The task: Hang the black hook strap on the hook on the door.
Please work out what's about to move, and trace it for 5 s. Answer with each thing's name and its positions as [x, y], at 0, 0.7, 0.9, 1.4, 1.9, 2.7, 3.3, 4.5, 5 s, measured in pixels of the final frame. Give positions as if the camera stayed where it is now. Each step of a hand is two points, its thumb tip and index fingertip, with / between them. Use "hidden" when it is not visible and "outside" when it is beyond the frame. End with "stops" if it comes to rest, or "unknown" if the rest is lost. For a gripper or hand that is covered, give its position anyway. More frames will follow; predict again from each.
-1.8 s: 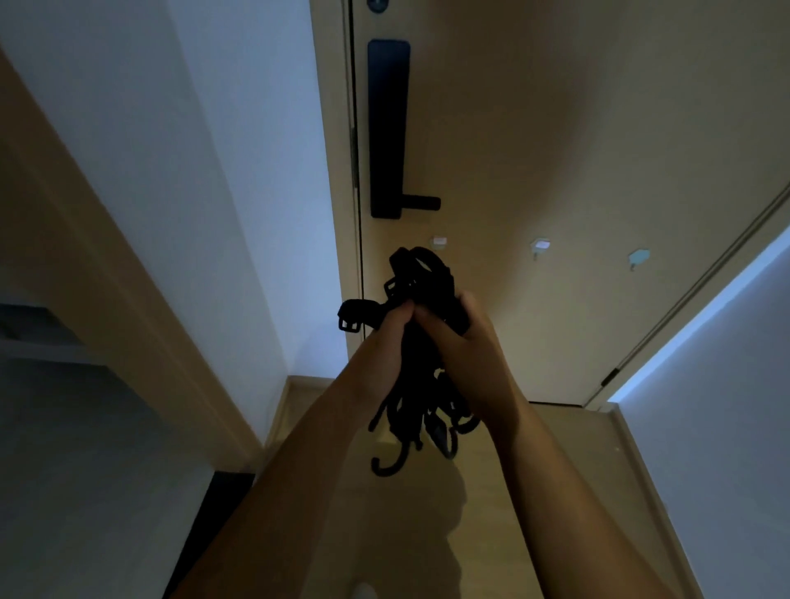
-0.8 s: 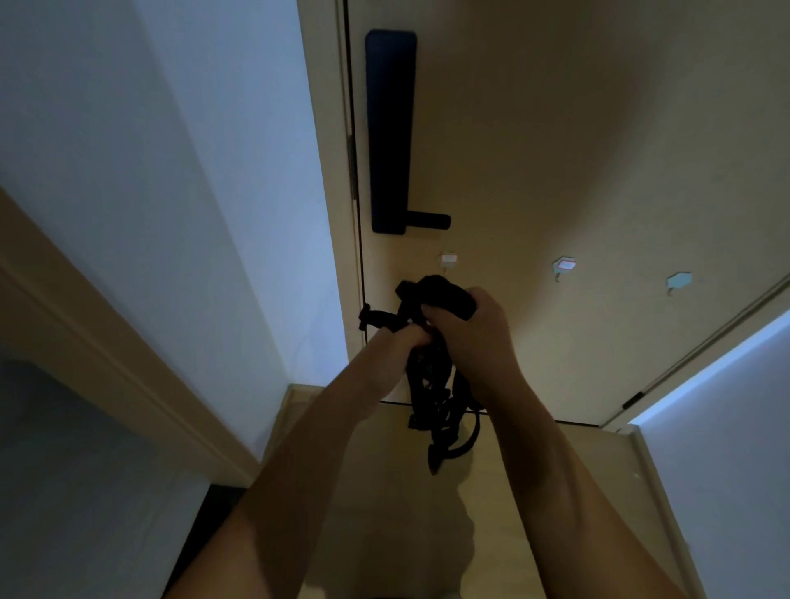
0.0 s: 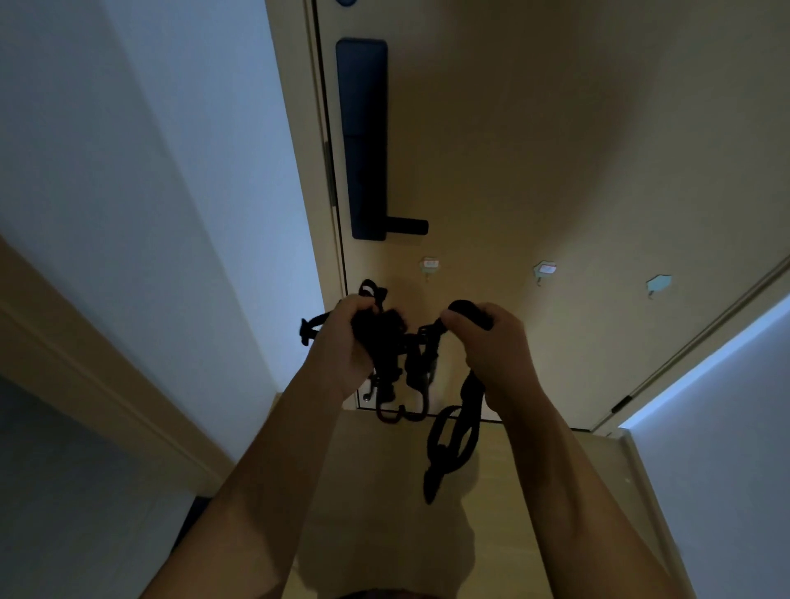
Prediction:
black hook strap: [459, 371] [471, 316] [483, 238] outside outside outside outside hidden hidden
black hook strap: [388, 346] [414, 321] [411, 262] outside outside outside outside outside outside
black hook strap: [370, 331] [390, 259] [387, 216] outside outside outside hidden outside outside
left hand: [383, 299]/[385, 310] [425, 267]/[427, 256] [440, 197]/[440, 186] outside outside unknown
right hand: [442, 309]/[448, 318] [423, 259]/[429, 248] [446, 181]/[460, 161] outside outside unknown

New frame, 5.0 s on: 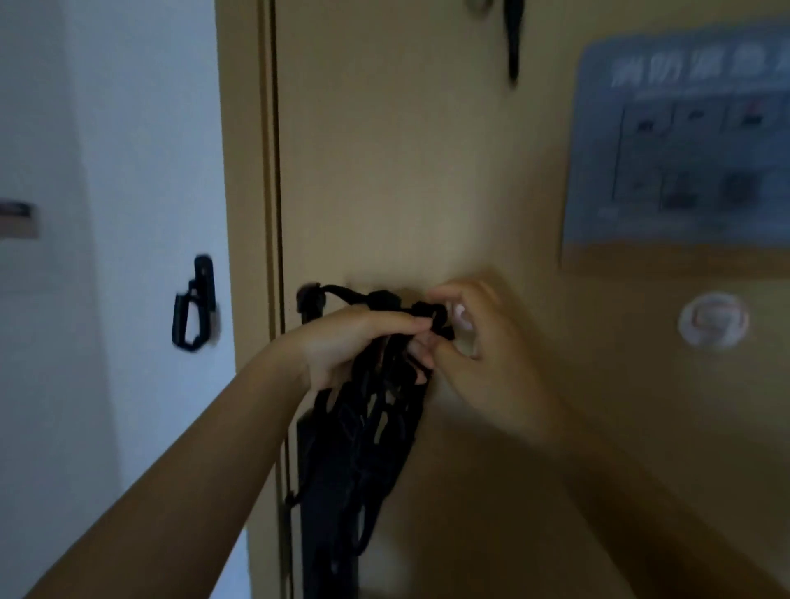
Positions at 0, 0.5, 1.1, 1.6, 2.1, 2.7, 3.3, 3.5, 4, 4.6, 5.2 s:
black hook strap: [397, 389] outside outside outside outside outside outside [632, 596] outside outside outside
black hook strap: [352, 383] outside outside outside outside outside outside outside [676, 296] [701, 37] outside
left hand: [437, 328]/[447, 355] [434, 578]/outside outside outside outside outside outside [620, 598]/outside [781, 209]/outside outside outside
right hand: [420, 325]/[416, 292] outside outside outside outside outside outside [626, 577]/[616, 574] outside outside outside

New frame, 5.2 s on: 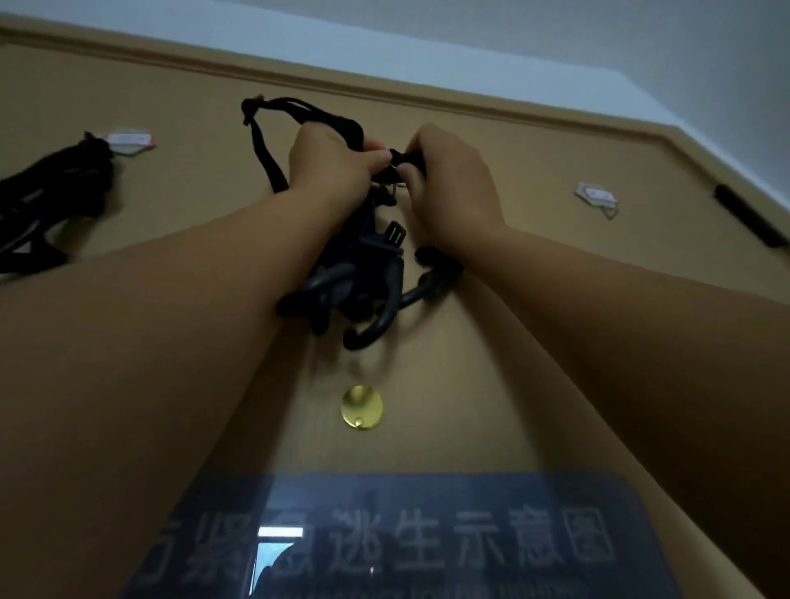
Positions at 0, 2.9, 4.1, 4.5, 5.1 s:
black hook strap: [339, 222] hidden hidden outside [735, 368]

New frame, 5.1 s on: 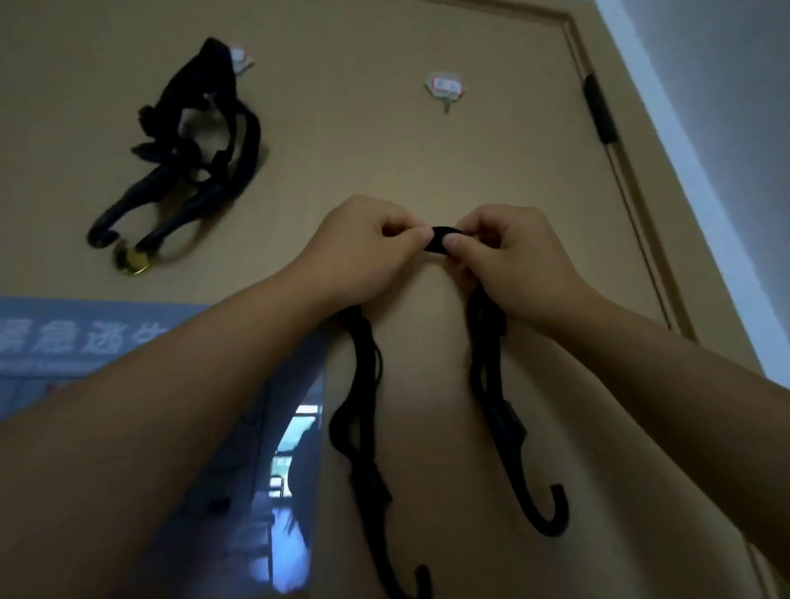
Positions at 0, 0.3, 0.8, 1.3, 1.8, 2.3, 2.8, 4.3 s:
black hook strap: [191, 142] [191, 142] [191, 142] [191, 142] [191, 142] [211, 141] [223, 119] [213, 114]
black hook strap: [438, 241] [463, 153] [453, 85] [448, 107] [439, 133] stops
left hand: [427, 226]/[440, 241] [455, 143]/[447, 136] [441, 68]/[445, 68] [436, 98]/[435, 104] [339, 90]/[335, 99] [204, 81]/[199, 72] [179, 64]/[196, 23] [212, 56]/[210, 70]
right hand: [443, 231]/[441, 243] [471, 142]/[471, 154] [469, 70]/[468, 71] [467, 110]/[460, 107] [349, 72]/[345, 84] [206, 62]/[219, 64] [234, 51]/[239, 26] [212, 48]/[236, 78]

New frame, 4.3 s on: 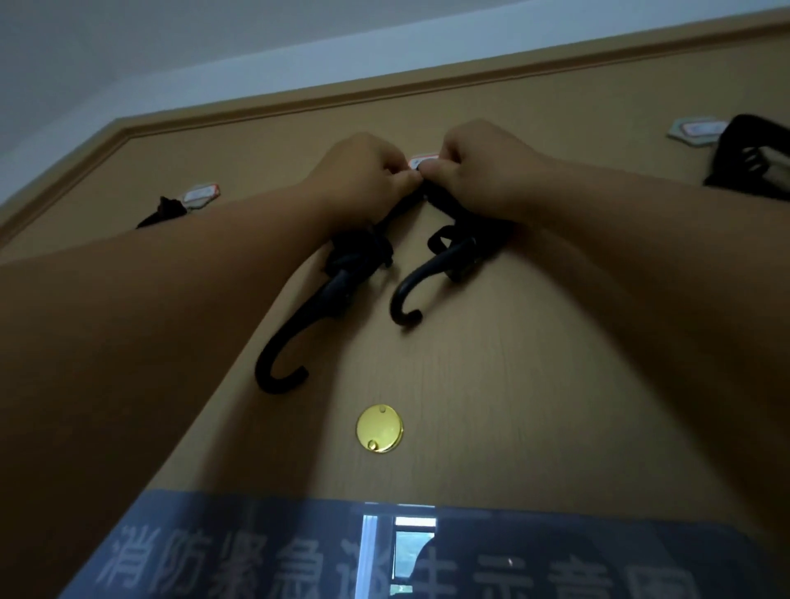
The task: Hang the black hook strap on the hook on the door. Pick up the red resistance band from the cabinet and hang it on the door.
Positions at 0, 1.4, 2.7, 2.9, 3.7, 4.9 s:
black hook strap: [420, 222] [549, 94] hidden hidden hidden hidden

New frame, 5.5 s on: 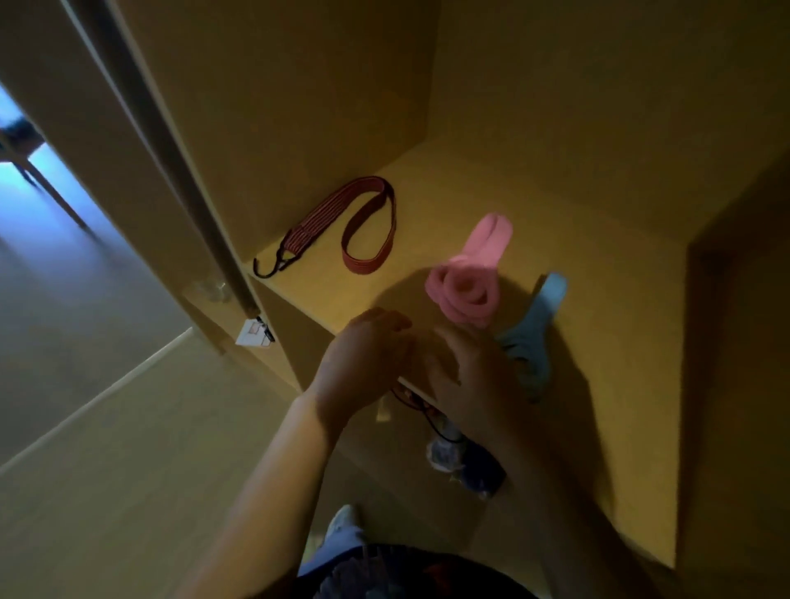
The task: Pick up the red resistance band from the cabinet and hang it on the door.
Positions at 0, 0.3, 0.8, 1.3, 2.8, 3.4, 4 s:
red striped resistance band: [343, 222] [343, 222] [350, 206] [362, 222] hidden hidden hidden
left hand: [411, 328]/[410, 311] [374, 282]/[369, 251] [358, 243]/[337, 202] [344, 247]/[354, 235] unknown
right hand: [422, 348]/[425, 331] [370, 292]/[379, 283] [359, 271]/[373, 254] [359, 277]/[366, 254] unknown

